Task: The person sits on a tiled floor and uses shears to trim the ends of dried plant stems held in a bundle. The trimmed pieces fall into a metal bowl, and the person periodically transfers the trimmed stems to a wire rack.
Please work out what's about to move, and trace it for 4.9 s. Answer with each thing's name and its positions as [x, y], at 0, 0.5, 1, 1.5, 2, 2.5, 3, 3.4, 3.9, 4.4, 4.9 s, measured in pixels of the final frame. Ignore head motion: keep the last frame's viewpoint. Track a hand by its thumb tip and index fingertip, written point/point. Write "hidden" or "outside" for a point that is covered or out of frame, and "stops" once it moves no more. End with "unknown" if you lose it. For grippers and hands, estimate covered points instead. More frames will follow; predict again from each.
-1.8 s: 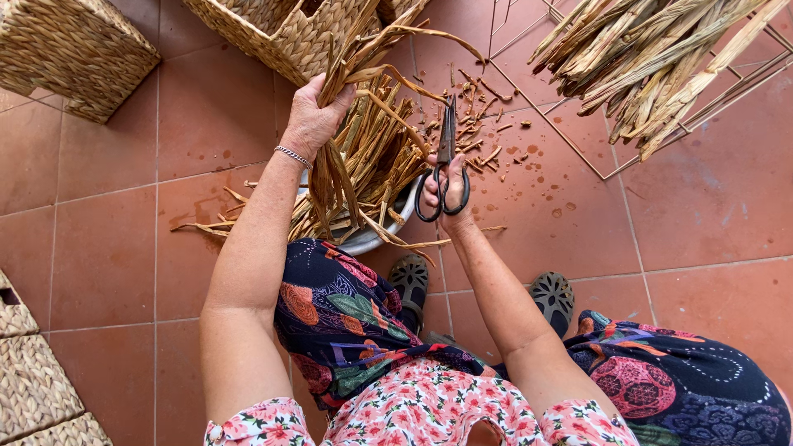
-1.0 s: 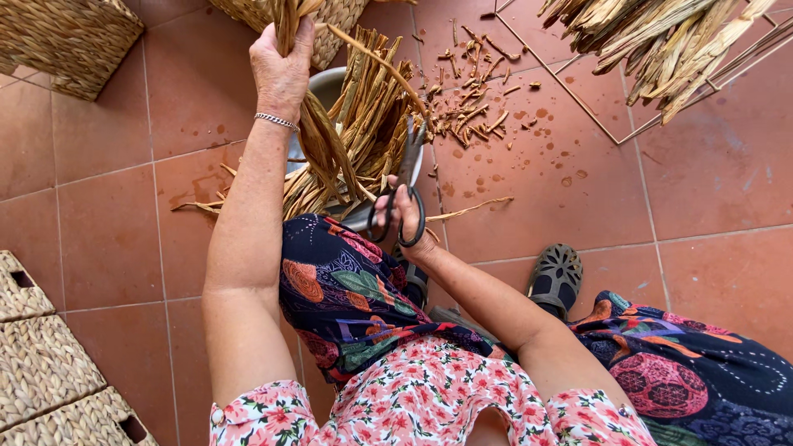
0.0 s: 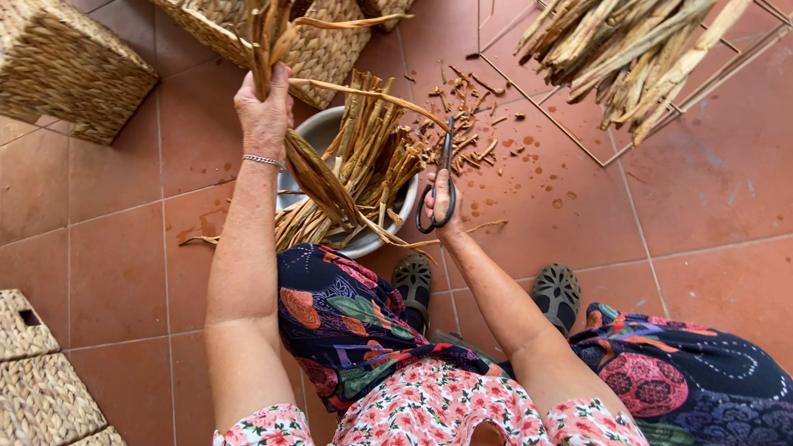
black metal shears: [441, 176] [457, 172] [462, 148] [420, 155] [418, 149] [426, 146] [410, 146] [406, 151] [401, 165] [398, 155] [409, 147]
bundle of dried plant stems: [280, 111] [277, 126] [284, 133] [299, 139] [306, 141] [309, 140] [317, 142] [320, 145] stops
left hand: [283, 64]/[286, 76] [282, 72]/[287, 87] [285, 69]/[298, 90] [312, 82]/[318, 97] [332, 91]/[340, 110] [315, 77]/[324, 97] [339, 89]/[348, 104] [341, 90]/[348, 115] [342, 90]/[348, 111] [356, 101]/[360, 108] [353, 98]/[359, 111]
right hand: [445, 171]/[427, 177] [474, 165]/[440, 173] [451, 155]/[484, 127] [406, 182]/[425, 134] [401, 180]/[427, 131] [409, 176]/[430, 135] [394, 182]/[424, 127] [393, 187]/[418, 132] [389, 190]/[402, 147] [387, 185]/[408, 137] [395, 178]/[415, 132]

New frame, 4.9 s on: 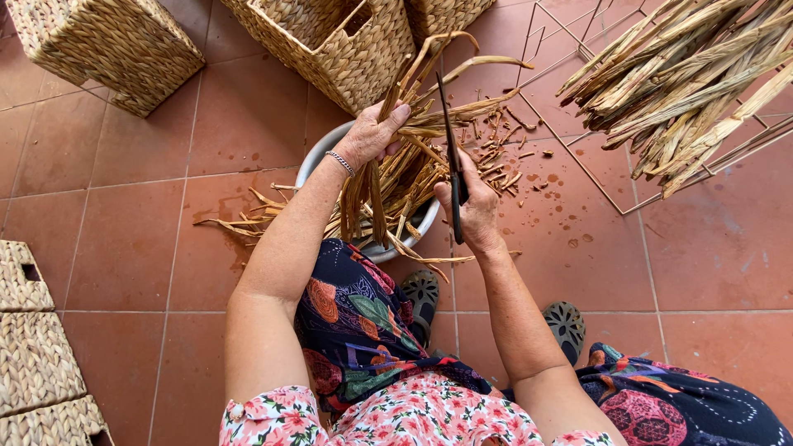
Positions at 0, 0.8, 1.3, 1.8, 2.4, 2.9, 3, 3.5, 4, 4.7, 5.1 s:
black metal shears: [452, 159] [473, 152] [471, 153] [472, 159] [454, 160] [468, 157] [477, 153] [425, 200] [412, 213] [428, 208] [428, 208]
bundle of dried plant stems: [373, 146] [377, 148] [373, 145] [373, 147] [374, 150] [377, 154] [375, 154] [334, 140] [340, 137] [351, 120] [357, 146]
left hand: [408, 107]/[409, 120] [414, 120]/[416, 127] [410, 122]/[415, 118] [411, 117]/[414, 119] [416, 123]/[414, 135] [421, 135]/[421, 142] [416, 130]/[415, 139] [357, 111]/[352, 104] [357, 89]/[355, 91] [345, 61]/[347, 80] [310, 66]/[321, 85]
right hand: [436, 184]/[459, 146] [455, 171]/[474, 145] [462, 173]/[466, 147] [484, 163]/[456, 163] [438, 185]/[457, 147] [460, 175]/[462, 150] [469, 172]/[467, 151] [415, 219]/[429, 188] [416, 234]/[422, 221] [364, 213]/[387, 148] [396, 243]/[373, 213]

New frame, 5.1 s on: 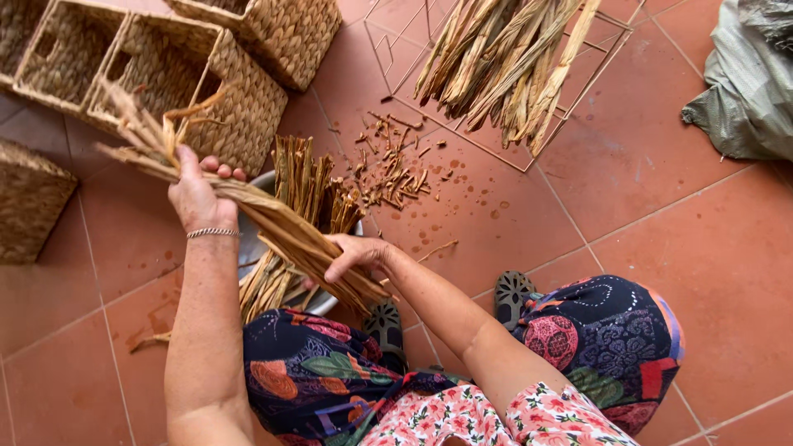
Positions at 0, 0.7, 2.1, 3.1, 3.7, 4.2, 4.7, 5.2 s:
black metal shears: [344, 237] [344, 237] [344, 237] [319, 222] [320, 241] [341, 205] [313, 179] [320, 194]
bundle of dried plant stems: [254, 204] outside outside hidden hidden hidden hidden hidden
left hand: [174, 147]/[195, 160] outside [399, 33]/[395, 12] [279, 208]/[275, 215] [295, 251]/[286, 241] [264, 283]/[262, 270] [304, 182]/[295, 176] [322, 180]/[322, 177]
right hand: [327, 281]/[299, 259] [331, 92]/[332, 86] [423, 7]/outside [351, 228]/[349, 217] [356, 251]/[355, 226] [369, 223]/[369, 202] [343, 183]/[352, 187] [345, 199]/[347, 196]

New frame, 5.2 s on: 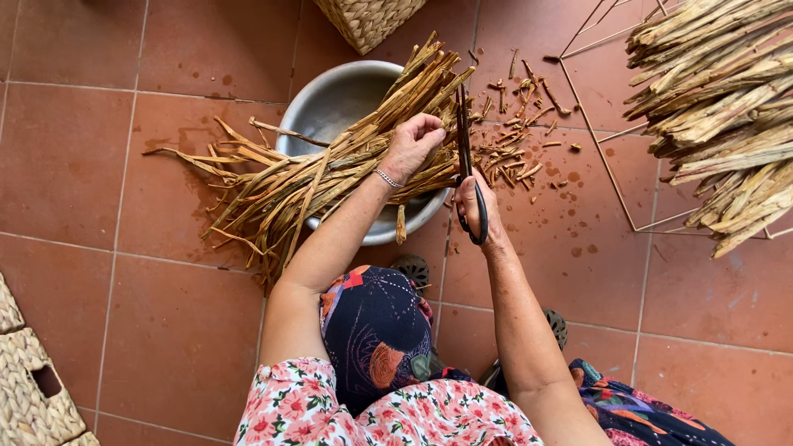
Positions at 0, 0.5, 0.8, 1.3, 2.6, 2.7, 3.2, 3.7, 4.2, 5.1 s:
black metal shears: [467, 167] [477, 170] [481, 173] [496, 174] [479, 181] [483, 181] [514, 179] [499, 174] [488, 175] [509, 179]
bundle of dried plant stems: [390, 151] [400, 153] [404, 156] [394, 139] [401, 166] [400, 164] [367, 133] [401, 119] [405, 160] [375, 150]
left hand: [443, 132]/[443, 128] [454, 139]/[451, 136] [460, 146]/[458, 139] [430, 110]/[428, 111] [467, 141]/[465, 140] [461, 138]/[458, 143] [409, 91]/[398, 86] [456, 86]/[449, 77] [472, 140]/[468, 135] [415, 129]/[407, 120]
right hand: [470, 176]/[458, 164] [477, 180]/[466, 167] [476, 182]/[470, 172] [489, 176]/[479, 179] [468, 188]/[470, 184] [473, 186]/[470, 191] [509, 179]/[493, 182] [492, 179]/[483, 180] [481, 184]/[475, 179] [502, 179]/[488, 182]

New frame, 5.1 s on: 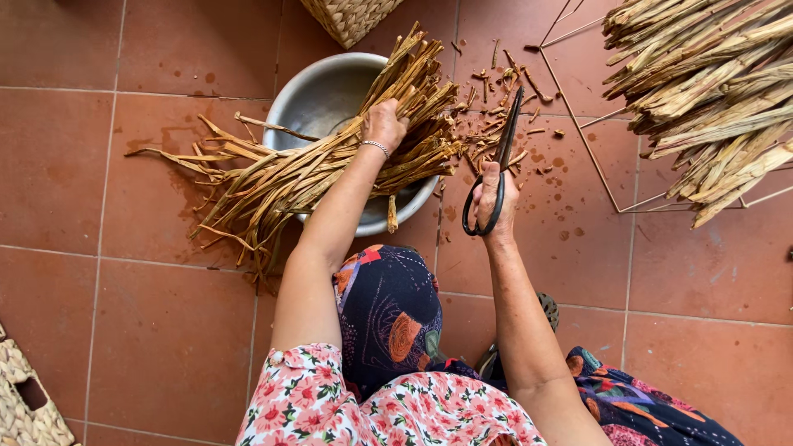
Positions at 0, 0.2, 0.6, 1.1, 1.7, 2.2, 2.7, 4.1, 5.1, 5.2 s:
black metal shears: [501, 164] [492, 166] [460, 164] [465, 168] [510, 167] [496, 164] [454, 168] [507, 168] [450, 174] [450, 174]
bundle of dried plant stems: [367, 142] [369, 140] [385, 152] [386, 158] [376, 182] [371, 173] [374, 165] [372, 159] [381, 164] [383, 165]
left hand: [406, 120]/[399, 111] [410, 114]/[404, 107] [436, 125]/[437, 122] [439, 127]/[439, 132] [428, 176]/[420, 161] [419, 148]/[419, 144] [426, 135]/[426, 133] [412, 119]/[413, 113] [430, 134]/[427, 137] [432, 136]/[430, 139]
right hand: [494, 164]/[481, 169] [485, 168]/[474, 168] [460, 170]/[445, 177] [457, 176]/[457, 178] [507, 166]/[491, 171] [490, 168]/[479, 167] [446, 180]/[450, 164] [501, 167]/[487, 175] [444, 182]/[447, 171] [442, 182]/[446, 173]

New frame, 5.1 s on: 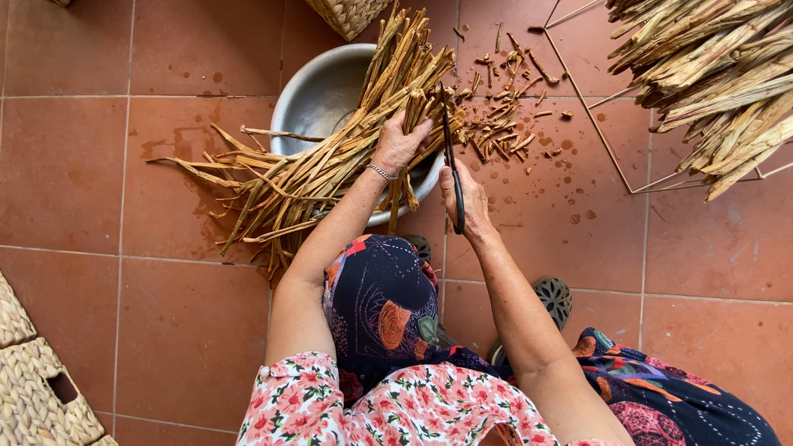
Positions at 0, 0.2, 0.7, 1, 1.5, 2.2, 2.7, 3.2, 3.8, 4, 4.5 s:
black metal shears: [451, 161] [450, 162] [506, 157] [499, 153] [494, 144] [466, 142] [476, 143] [483, 135] [477, 131] [468, 137] [466, 136]
bundle of dried plant stems: [382, 156] [383, 157] [354, 173] [354, 199] [369, 141] [393, 139] [322, 100] [110, 124] hidden hidden hidden
small bunch of dried plant stems: hidden hidden hidden hidden hidden hidden hidden hidden [373, 118] [382, 120] [403, 124]
left hand: [429, 122]/[426, 125] [431, 124]/[430, 128] [392, 168]/[398, 159] [396, 206]/[408, 203] [408, 115]/[408, 107] [445, 127]/[450, 101] [282, 22]/[293, 39] [303, 33]/[284, 38] [403, 95]/[390, 92] [410, 91]/[400, 88] [451, 92]/[448, 93]
right hand: [444, 170]/[448, 159] [442, 170]/[448, 161] [498, 155]/[486, 163] [494, 150]/[482, 155] [486, 146]/[478, 148] [441, 161]/[449, 152] [458, 143]/[460, 146] [466, 130]/[466, 130] [467, 139]/[465, 133] [463, 141]/[454, 144] [470, 141]/[452, 138]

